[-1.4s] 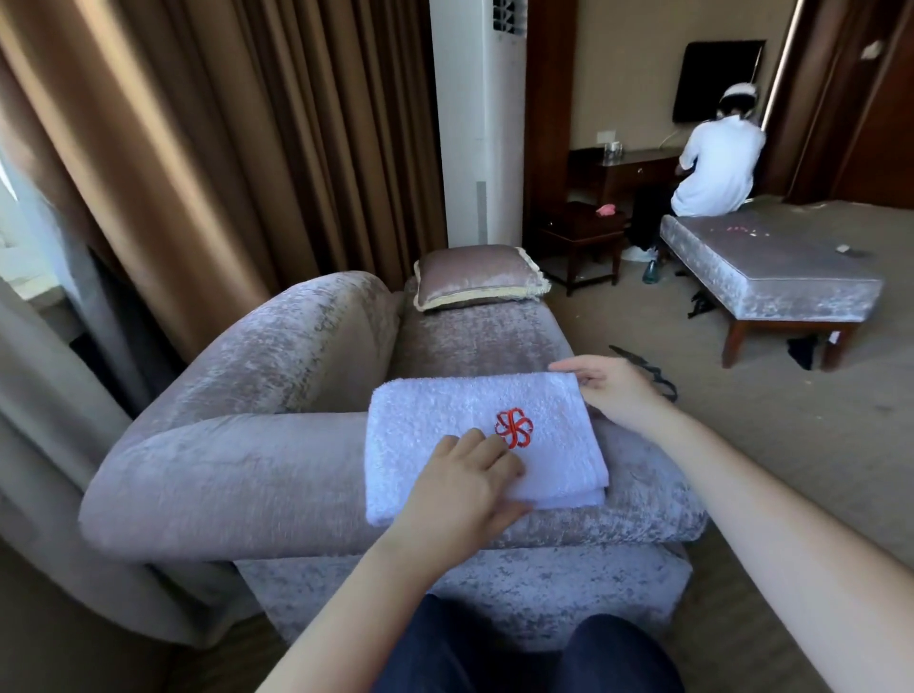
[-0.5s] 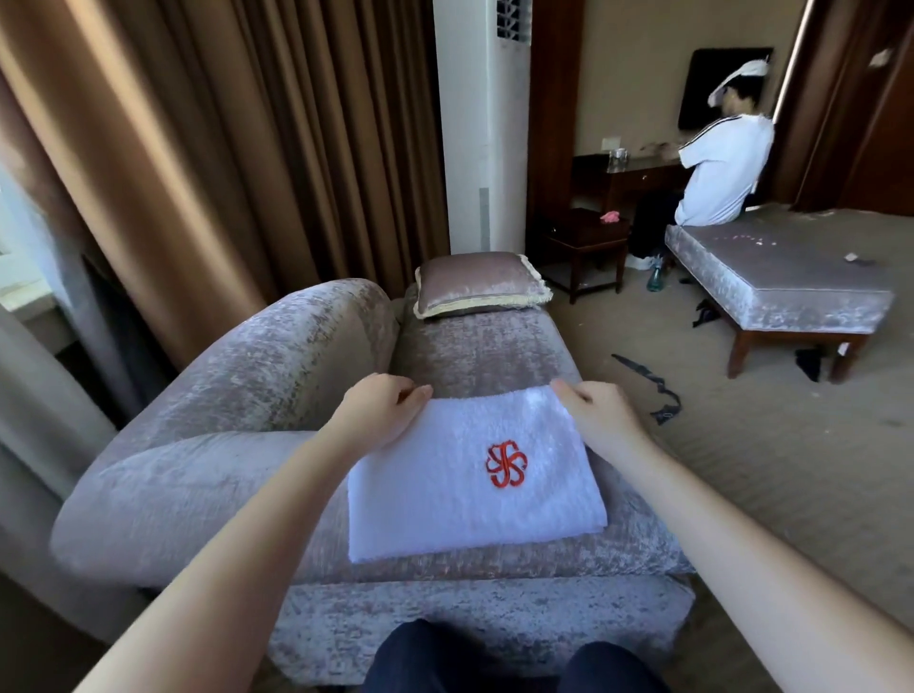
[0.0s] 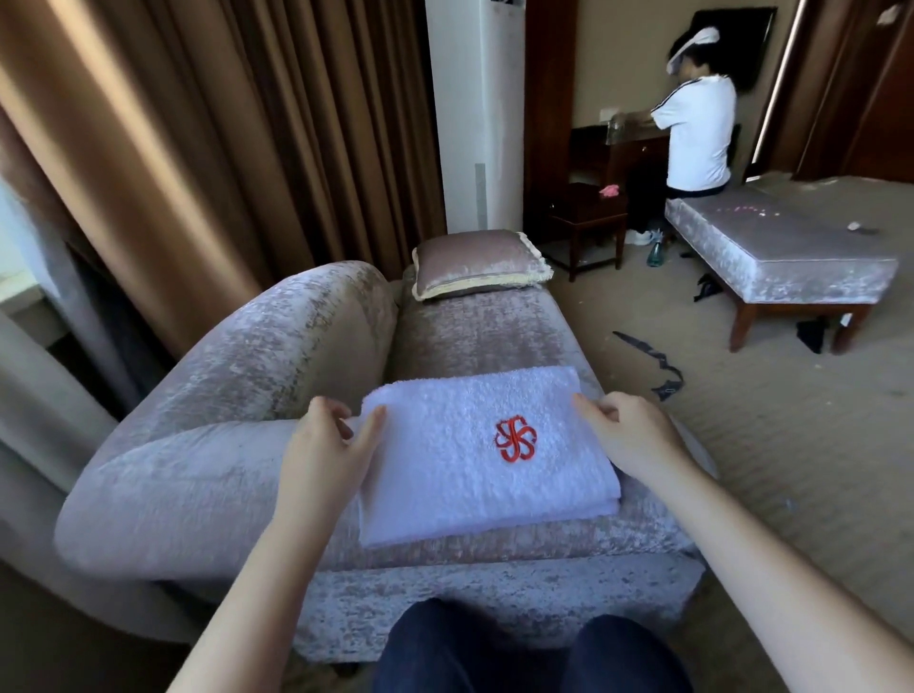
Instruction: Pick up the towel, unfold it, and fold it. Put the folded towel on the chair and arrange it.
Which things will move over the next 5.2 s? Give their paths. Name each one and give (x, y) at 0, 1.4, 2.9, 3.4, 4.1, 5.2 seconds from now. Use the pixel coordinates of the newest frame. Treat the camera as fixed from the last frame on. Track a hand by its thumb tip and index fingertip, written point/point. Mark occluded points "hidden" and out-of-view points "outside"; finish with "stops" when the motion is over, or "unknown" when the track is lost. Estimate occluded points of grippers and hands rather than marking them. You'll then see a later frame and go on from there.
folded white towel with red flower: (486, 453) outside hidden hidden hidden hidden
left hand: (380, 408)/(351, 419) outside unknown

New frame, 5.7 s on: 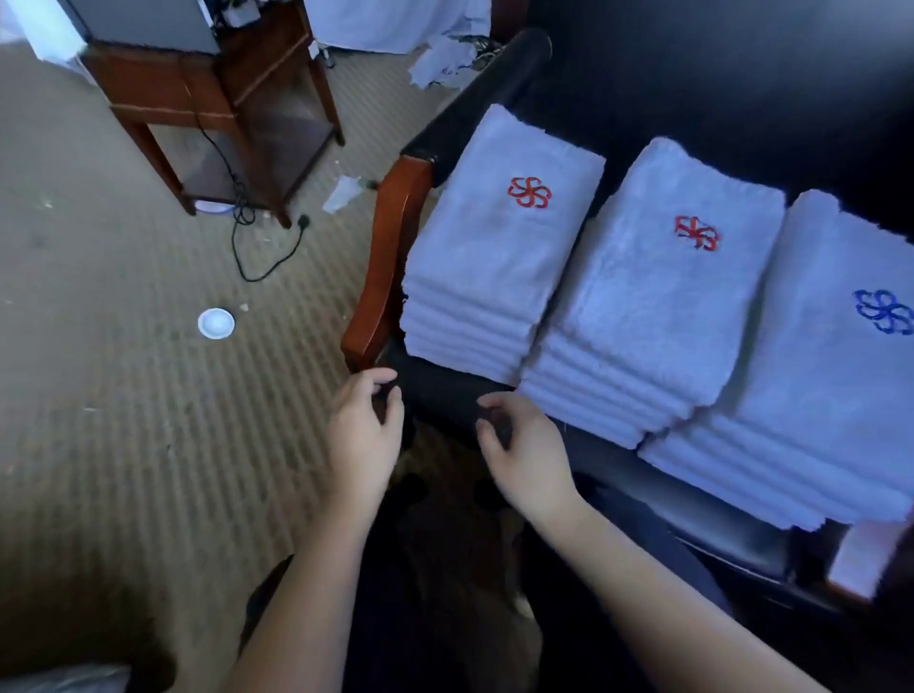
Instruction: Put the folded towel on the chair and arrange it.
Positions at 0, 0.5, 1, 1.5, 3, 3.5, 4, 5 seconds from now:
stack of white towels with red flower: (500, 243) (500, 243) (500, 243) (500, 243) (475, 278) (475, 278) (478, 259) (547, 152)
left hand: (394, 392)/(392, 375) (415, 370)/(402, 348) (384, 360)/(388, 357) (386, 360)/(393, 359) (387, 322)/(389, 321) (383, 322)/(385, 318) (409, 405)/(416, 373) (471, 261)/(495, 231)
right hand: (481, 418)/(475, 400) (479, 402)/(504, 366) (474, 403)/(492, 386) (497, 386)/(496, 387) (483, 360)/(503, 349) (504, 356)/(510, 354) (438, 425)/(458, 399) (514, 272)/(530, 241)

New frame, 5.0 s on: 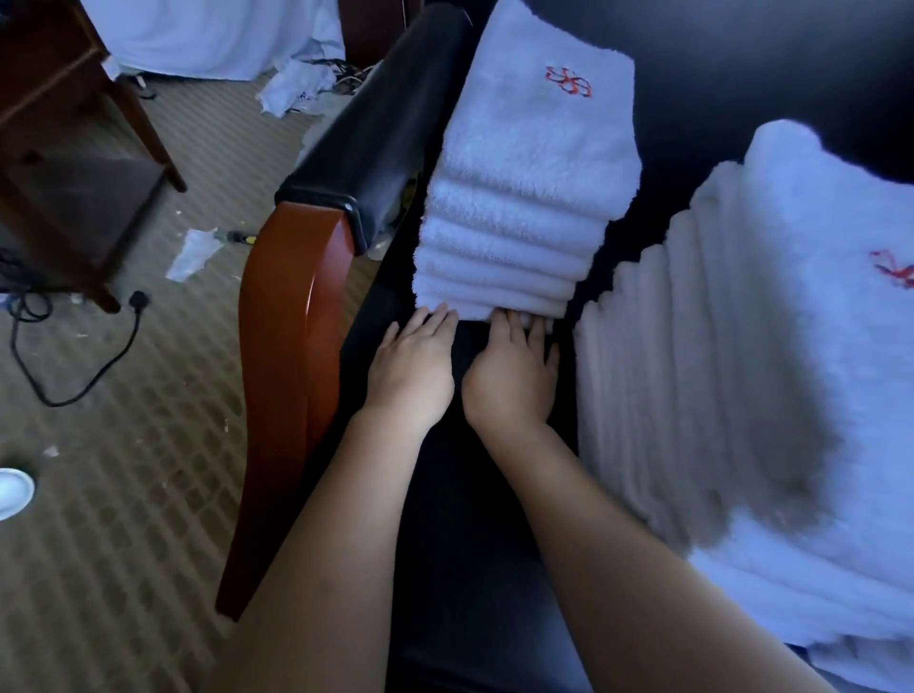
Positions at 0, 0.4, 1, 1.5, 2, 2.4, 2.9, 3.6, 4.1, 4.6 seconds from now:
folded white towel with red flower: (857, 329) (857, 329) (857, 329) (857, 329) (857, 329) (857, 329) (857, 329) (783, 343) (760, 337) (753, 338)
stack of white towels with dark flower: (700, 414) (700, 414) (700, 414) (597, 470) (600, 503) (599, 508) (625, 530) (656, 550) (678, 572) (654, 545)
left hand: (424, 344)/(449, 292) (425, 354)/(448, 307) (635, 655)/(617, 582) (602, 567)/(595, 574) (680, 637)/(674, 568) (645, 603)/(637, 586) (703, 630)/(694, 566) (765, 567)/(749, 560) (782, 608)/(742, 554) (608, 629)/(588, 620)
right hand: (496, 352)/(506, 300) (493, 361)/(503, 305) outside/(729, 659) outside/(788, 622) outside/(883, 653) outside/(906, 603) outside outside outside outside/(762, 679)

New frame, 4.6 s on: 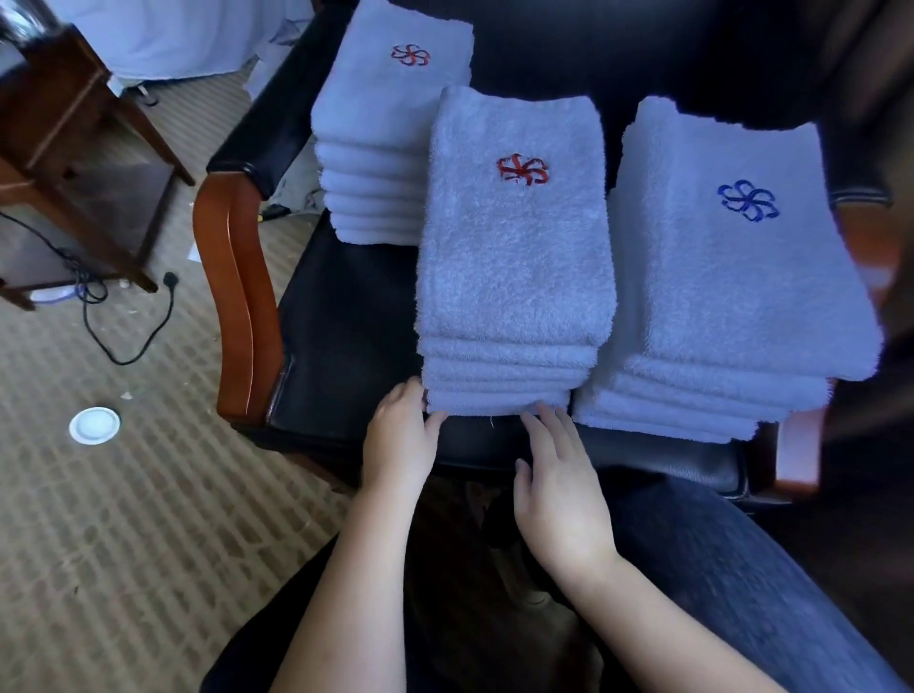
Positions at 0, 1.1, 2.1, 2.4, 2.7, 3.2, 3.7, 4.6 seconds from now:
folded white towel with red flower: (517, 220) (515, 96) (524, 75) stops
stack of white towels with dark flower: (503, 377) (496, 221) (508, 203) stops
stack of white towels with blue flower: (735, 272) (735, 272) (735, 272) (724, 276) (719, 276) (713, 267) (717, 266) (711, 259)
left hand: (443, 410)/(430, 405) (446, 273)/(446, 265) (520, 382)/(524, 362) (601, 407)/(588, 388) (614, 413)/(603, 388) (598, 386)/(595, 373) (599, 390)/(601, 386) (606, 367)/(603, 370)
right hand: (524, 474)/(525, 422) (495, 295)/(488, 239) (565, 448)/(535, 400) (701, 477)/(685, 453) (737, 438)/(748, 411) (751, 402)/(748, 391) (739, 402)/(740, 405) (731, 388)/(735, 397)

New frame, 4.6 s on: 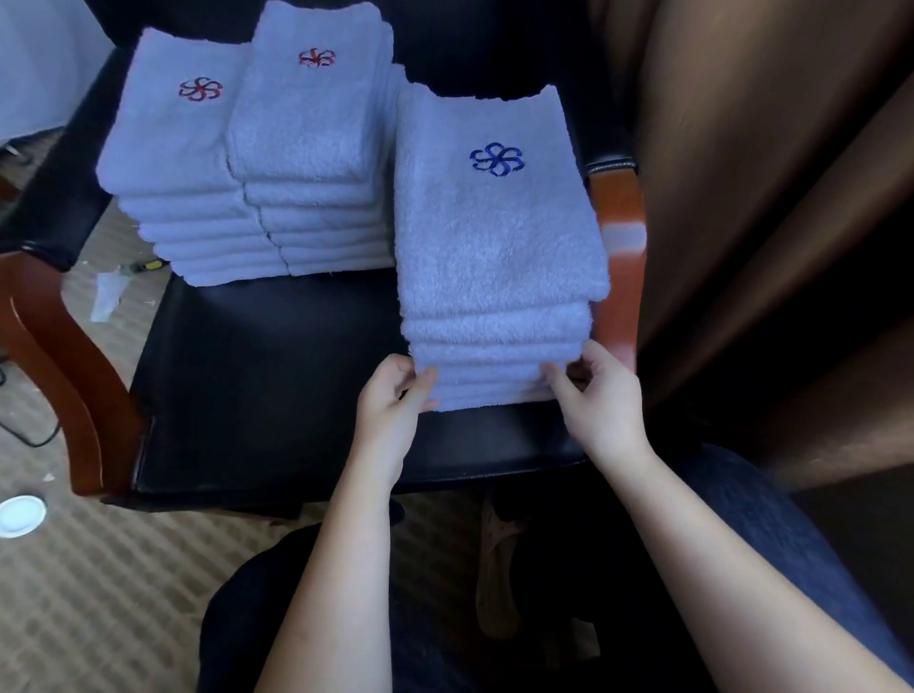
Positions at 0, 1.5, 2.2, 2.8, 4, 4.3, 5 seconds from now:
stack of white towels with blue flower: (498, 247) (499, 251) (497, 258) (501, 260) (487, 279) (487, 272) (491, 264)
left hand: (433, 368)/(435, 371) (405, 231)/(411, 251) (435, 141)/(421, 171) (412, 122)/(413, 83) (446, 203)/(446, 172) (447, 188)/(443, 154) (437, 461)/(443, 405)
right hand: (550, 364)/(557, 370) (607, 237)/(572, 252) (562, 150)/(581, 188) (556, 123)/(557, 105) (491, 201)/(500, 161) (488, 189)/(495, 149) (560, 454)/(542, 409)

